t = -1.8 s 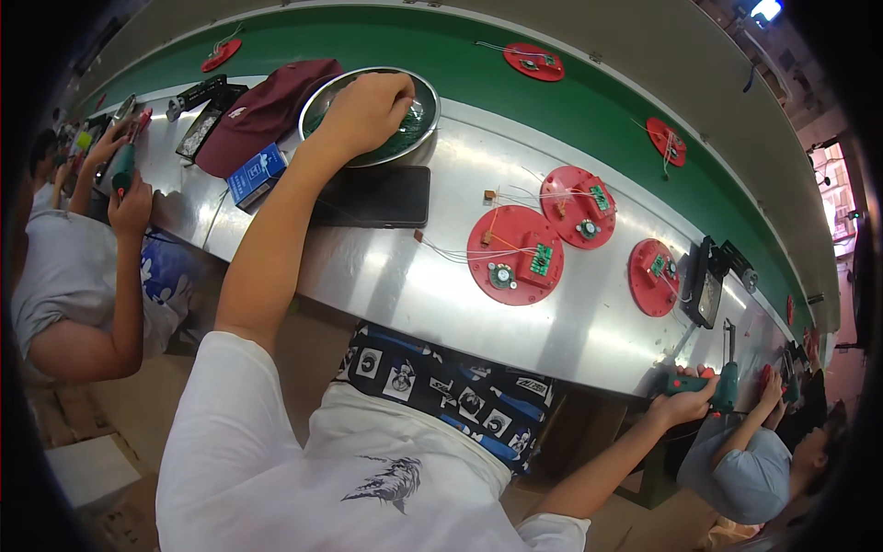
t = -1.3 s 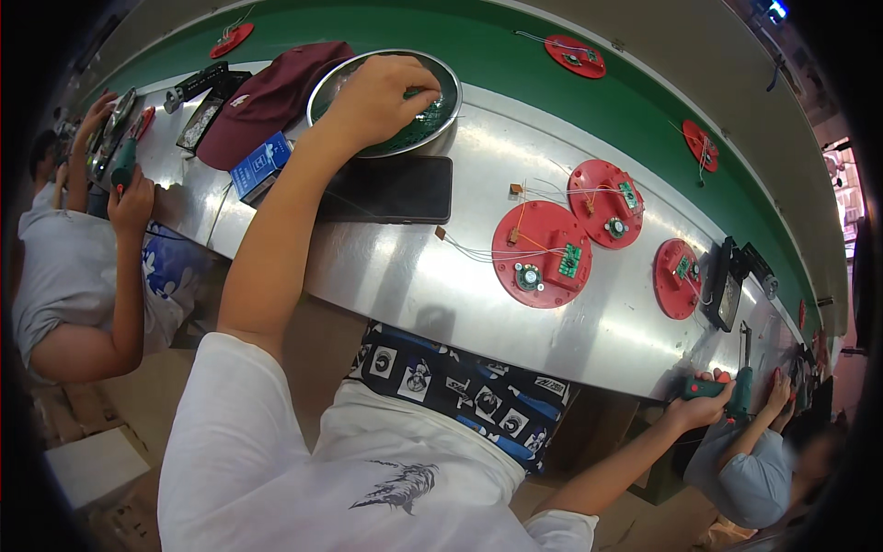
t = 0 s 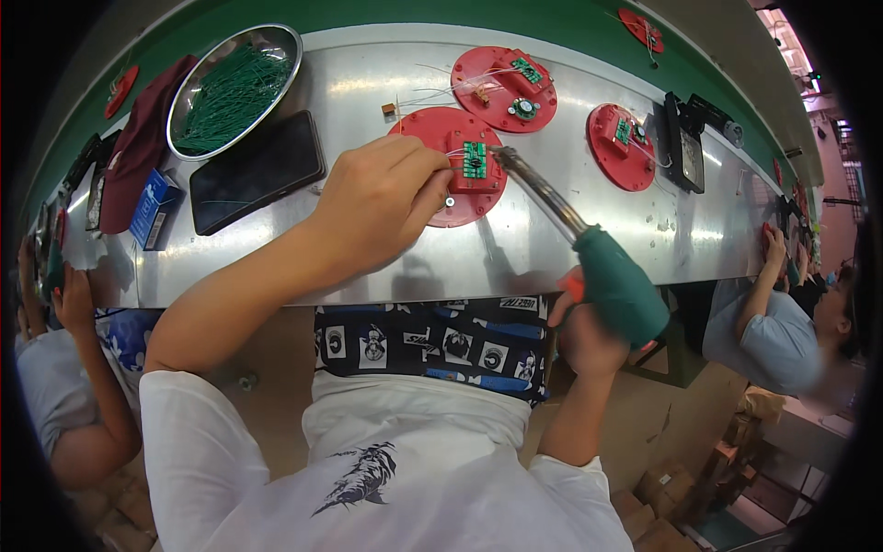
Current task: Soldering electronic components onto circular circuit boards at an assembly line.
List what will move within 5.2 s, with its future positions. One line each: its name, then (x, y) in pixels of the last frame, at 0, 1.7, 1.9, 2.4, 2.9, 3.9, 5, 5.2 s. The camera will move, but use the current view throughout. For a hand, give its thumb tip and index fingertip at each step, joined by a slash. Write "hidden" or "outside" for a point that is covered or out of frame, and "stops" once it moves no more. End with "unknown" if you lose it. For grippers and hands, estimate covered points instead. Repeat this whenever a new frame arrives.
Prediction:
green soldering gun: (611, 280) (603, 277) (611, 264) (683, 259) (712, 261) (709, 274) (714, 252) (713, 250)
red disc with circuit board: (448, 166) (449, 167) (448, 169) (447, 167) (482, 154) hidden outside outside
red disc with circuit board: hidden hidden hidden hidden (659, 27) (616, 52) (443, 170) (443, 170)
left hand: (443, 179)/(442, 170) (439, 179)/(445, 165) (440, 179)/(446, 166) (439, 178)/(437, 172) (450, 164)/(485, 105) (602, 17)/(585, 12) (257, 37)/(261, 33) (244, 27)/(255, 20)
right hand: (583, 313)/(592, 258) (567, 308)/(573, 269) (582, 302)/(584, 249) (663, 275)/(653, 239) (699, 260)/(684, 234) (695, 262)/(681, 242) (708, 250)/(685, 230) (707, 245)/(684, 226)

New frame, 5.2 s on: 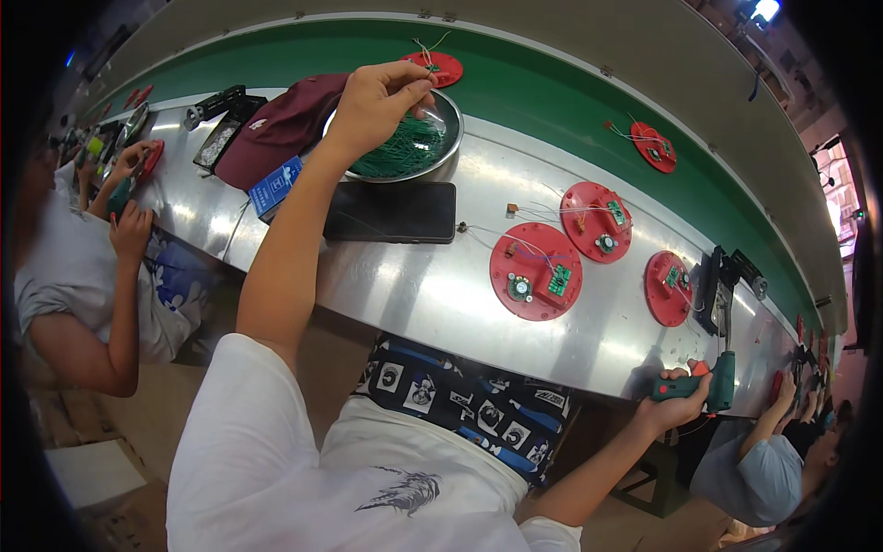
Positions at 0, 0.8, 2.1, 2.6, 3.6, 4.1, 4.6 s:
green soldering gun: (719, 381) (641, 392) (649, 392) (630, 387) (652, 391) (636, 395) (613, 390)
left hand: (428, 85)/(435, 83) (531, 282)/(525, 277) (529, 277)/(531, 270) (531, 279)/(529, 273) (536, 274)/(529, 268) (529, 263)/(544, 256) (522, 260)/(528, 254)
right hand: (715, 376)/(700, 359) (617, 407)/(629, 368) (622, 411)/(632, 372) (602, 409)/(608, 377) (626, 408)/(634, 372) (602, 412)/(619, 371) (579, 407)/(596, 368)

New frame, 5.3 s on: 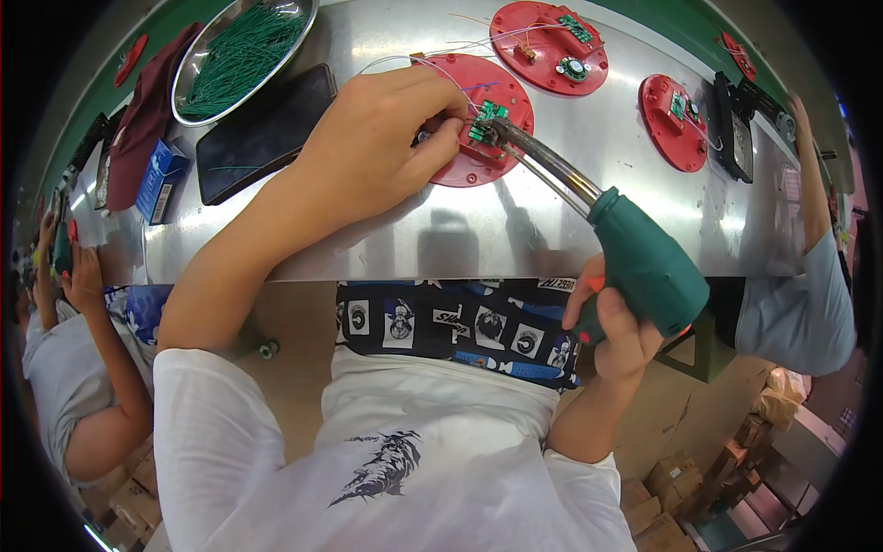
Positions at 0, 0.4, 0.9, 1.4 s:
green soldering gun: (640, 255) (696, 264) (752, 255) (743, 267)
red disc with circuit board: (468, 120) (470, 120) (480, 121) outside
left hand: (454, 123)/(457, 113) (456, 125)/(459, 113) (471, 163)/(506, 89) outside
right hand: (602, 299)/(603, 240) (669, 291)/(665, 235) (735, 254)/(722, 222) (733, 250)/(720, 231)

